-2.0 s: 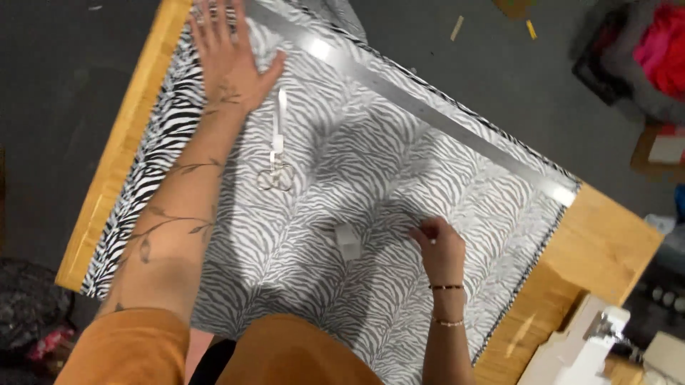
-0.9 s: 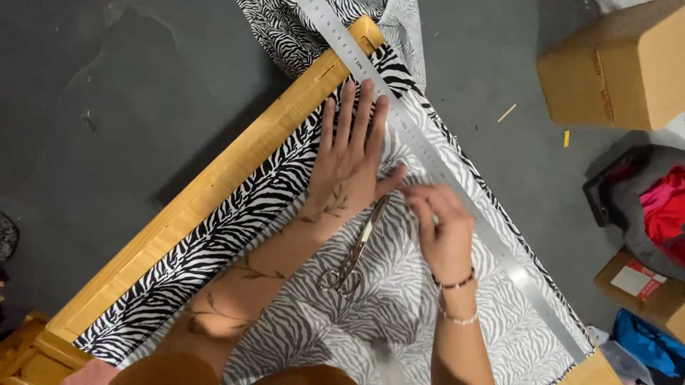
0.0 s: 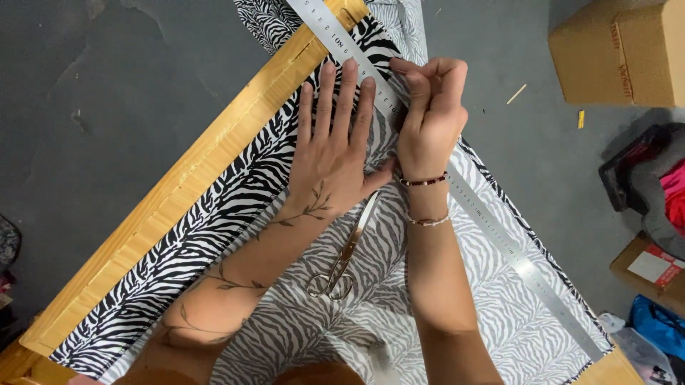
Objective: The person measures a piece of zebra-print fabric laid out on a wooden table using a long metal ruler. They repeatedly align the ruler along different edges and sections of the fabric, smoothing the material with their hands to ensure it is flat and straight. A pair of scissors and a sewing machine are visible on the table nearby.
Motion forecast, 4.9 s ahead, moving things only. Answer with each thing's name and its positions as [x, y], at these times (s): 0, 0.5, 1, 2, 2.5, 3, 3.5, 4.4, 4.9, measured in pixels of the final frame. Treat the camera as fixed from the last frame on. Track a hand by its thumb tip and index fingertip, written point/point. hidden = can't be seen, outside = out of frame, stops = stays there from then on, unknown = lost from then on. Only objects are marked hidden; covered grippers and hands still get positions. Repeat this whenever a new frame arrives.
zebra-print fabric with folded hem: [359, 273] [359, 273] [360, 274] [356, 255] [358, 255] [356, 254] [358, 255] [363, 262] [362, 260]
left hand: [397, 161]/[371, 79] [398, 155]/[372, 79] [398, 155]/[372, 80] [380, 52]/[369, 52] [386, 53]/[366, 50] [390, 55]/[382, 41] [384, 47]/[386, 47] [377, 69]/[396, 25] [371, 71]/[382, 26]
right hand: [420, 72]/[423, 78] [447, 57]/[438, 64] [419, 61]/[417, 68] [411, 65]/[414, 69] [412, 65]/[418, 68] [419, 65]/[422, 68] [406, 68]/[413, 71] [418, 61]/[414, 60] [404, 68]/[408, 69]

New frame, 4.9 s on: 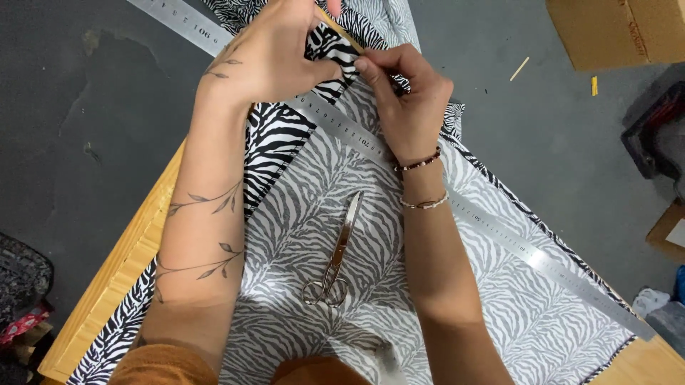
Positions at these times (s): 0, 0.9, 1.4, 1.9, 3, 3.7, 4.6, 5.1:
zebra-print fabric with folded hem: [364, 259] [364, 258] [359, 286] stops
left hand: [331, 68]/[334, 19] [249, 56]/[242, 59] [153, 339]/[157, 320] [316, 169]/[267, 116] [201, 318]/[147, 259] [169, 350]/[103, 315] [170, 343]/[94, 325] [162, 350]/[88, 328]
right hand: [361, 60]/[366, 60] [341, 76]/[323, 58] [313, 86]/[303, 49] [287, 94]/[279, 42] [284, 87]/[274, 34] [282, 88]/[272, 34] [182, 319]/[129, 280] [184, 196]/[197, 95]

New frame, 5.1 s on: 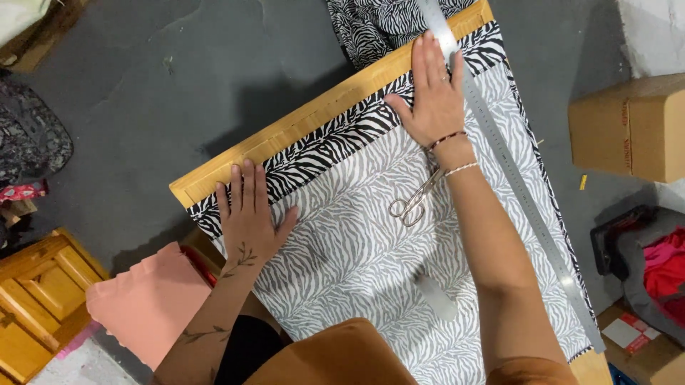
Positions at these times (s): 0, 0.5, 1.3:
long metal ruler: [514, 176] [514, 176] [507, 204]
left hand: [297, 205]/[259, 165] [294, 208]/[252, 164] [408, 210]/[399, 158]
right hand: [384, 97]/[416, 41] [484, 153]/[515, 124] [521, 244]/[531, 238]

